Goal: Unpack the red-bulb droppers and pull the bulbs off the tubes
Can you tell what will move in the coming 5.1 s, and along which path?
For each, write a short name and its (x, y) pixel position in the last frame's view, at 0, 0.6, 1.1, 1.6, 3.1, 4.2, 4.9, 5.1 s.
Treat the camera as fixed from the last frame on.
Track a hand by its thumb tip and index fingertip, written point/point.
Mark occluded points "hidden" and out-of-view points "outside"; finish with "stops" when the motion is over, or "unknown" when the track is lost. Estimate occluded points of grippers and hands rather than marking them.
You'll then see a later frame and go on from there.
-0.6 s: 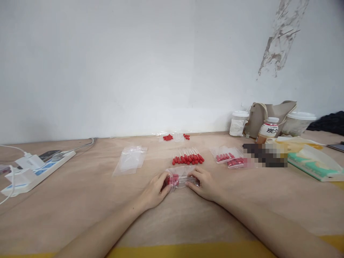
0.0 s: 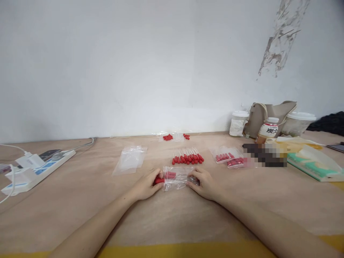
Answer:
bunch of red-bulb droppers: (162, 181) (144, 188) (142, 171) (139, 162) (173, 158) hidden (173, 161) (174, 161)
left hand: (164, 183)/(161, 181) (138, 193)/(138, 190) (147, 169)/(143, 168) (143, 162)/(136, 160) (175, 153)/(172, 156) unknown
right hand: (189, 182)/(189, 180) (189, 183)/(189, 181) (190, 184)/(189, 180) (194, 183)/(193, 178) (193, 183)/(192, 178) (193, 184)/(192, 179) (195, 191)/(195, 184) (195, 190)/(194, 184)

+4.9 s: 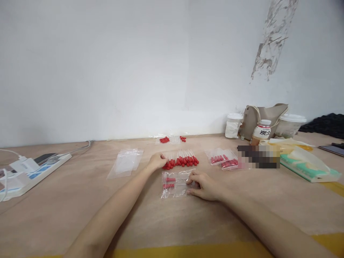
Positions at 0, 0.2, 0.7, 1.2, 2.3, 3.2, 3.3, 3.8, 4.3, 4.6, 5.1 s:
clear zip bag: (178, 185) (178, 185) (177, 185) (178, 184) (173, 187) stops
bunch of red-bulb droppers: (172, 183) (172, 183) (172, 183) (171, 183) (163, 186) (162, 188) (162, 188) (162, 185) (162, 186) (159, 185) (145, 175)
left hand: (165, 160)/(164, 160) (159, 165)/(163, 162) (161, 157)/(164, 156) (167, 167)/(168, 159) (162, 190)/(166, 184) (155, 186)/(152, 181) (157, 185)/(152, 180) (156, 189)/(156, 181) (160, 189)/(161, 184) (160, 190)/(164, 183) (147, 175)/(148, 174)
right hand: (189, 193)/(189, 187) (189, 193)/(189, 187) (189, 192)/(188, 186) (189, 192)/(188, 186) (182, 196)/(179, 183) (184, 196)/(182, 188) (184, 197)/(182, 187) (185, 195)/(182, 182) (184, 196)/(182, 183) (184, 196)/(181, 184) (184, 196)/(182, 188)

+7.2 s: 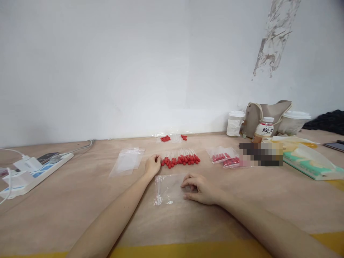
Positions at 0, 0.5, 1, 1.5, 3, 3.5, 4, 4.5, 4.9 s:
clear zip bag: (171, 189) (170, 190) (126, 160) (127, 160) (123, 163) stops
clear zip bag: (220, 155) (220, 155) (219, 155) (219, 156) (172, 183) (177, 190) (179, 198) (178, 201) (179, 202)
bunch of red-bulb droppers: hidden hidden hidden hidden (171, 188) (172, 193) (174, 199) (172, 198) (171, 198)
bunch of red-bulb droppers: hidden hidden hidden hidden (171, 180) (172, 187) (174, 192) stops
left hand: (160, 157)/(161, 159) (166, 189)/(166, 181) (121, 163)/(120, 164) (129, 165)/(128, 161) unknown
right hand: (186, 198)/(183, 191) (186, 190)/(181, 187) (221, 155)/(230, 152) (230, 159)/(231, 162) (169, 178)/(167, 176) (168, 181)/(160, 180) (167, 182)/(166, 184) (169, 180)/(169, 184) (169, 180)/(166, 183)

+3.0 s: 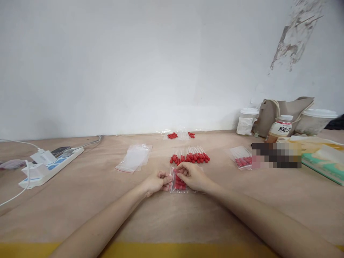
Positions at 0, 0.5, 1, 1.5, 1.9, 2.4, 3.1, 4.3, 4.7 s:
clear zip bag: (184, 181) (191, 188) (194, 197) (192, 200) (193, 201) (191, 199) (185, 188) (187, 183) (188, 181)
bunch of red-bulb droppers: (181, 186) (183, 191) (185, 197) (183, 196) (182, 195) (179, 193) (178, 190) (179, 184) (178, 181)
bunch of red-bulb droppers: (181, 178) (182, 185) (185, 190) (185, 189) (185, 189) (184, 188) (182, 184) (182, 177) (182, 175)
right hand: (179, 175)/(176, 173) (178, 178)/(169, 177) (178, 180)/(176, 182) (179, 178)/(179, 181) (179, 178)/(176, 181) (180, 176)/(176, 181) (184, 203)/(175, 179) (193, 189)/(185, 174) (193, 191)/(184, 174)

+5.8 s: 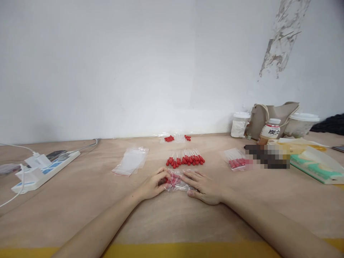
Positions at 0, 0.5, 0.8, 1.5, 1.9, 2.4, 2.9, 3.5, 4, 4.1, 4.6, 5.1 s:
bunch of red-bulb droppers: (167, 181) (163, 181) (159, 181) (146, 184) (146, 171) (166, 160) (163, 160) (166, 161) stops
bunch of red-bulb droppers: (176, 177) (177, 177) (178, 177) (179, 177) (179, 177) (179, 177) (179, 177) (179, 177) (179, 178) (179, 177) (174, 180) (167, 181)
left hand: (170, 183)/(172, 183) (162, 186)/(162, 180) (158, 183)/(158, 182) (139, 187)/(138, 186) (145, 171)/(142, 172) (166, 158)/(163, 161) (166, 159)/(164, 162) (167, 166)/(167, 159) (163, 174)/(164, 174) (166, 183)/(169, 179) (174, 186)/(174, 178) (167, 185)/(169, 182)

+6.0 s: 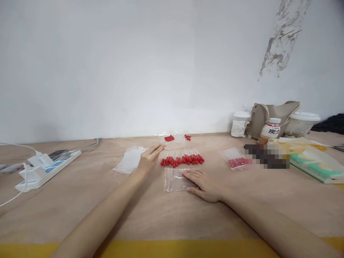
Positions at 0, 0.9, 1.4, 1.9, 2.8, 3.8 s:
clear zip bag: hidden (182, 180) (180, 184) (164, 172) (133, 159) (130, 161)
bunch of red-bulb droppers: (156, 153) (168, 159) (164, 161) stops
zip bag of red-bulb droppers: (236, 159) (236, 159) (236, 159) (236, 159) (236, 158) (170, 190)
left hand: (159, 151)/(166, 146) (176, 159)/(178, 154) (171, 183)/(172, 169) (151, 168)/(149, 162) (130, 160)/(125, 155) (168, 193)/(169, 171)

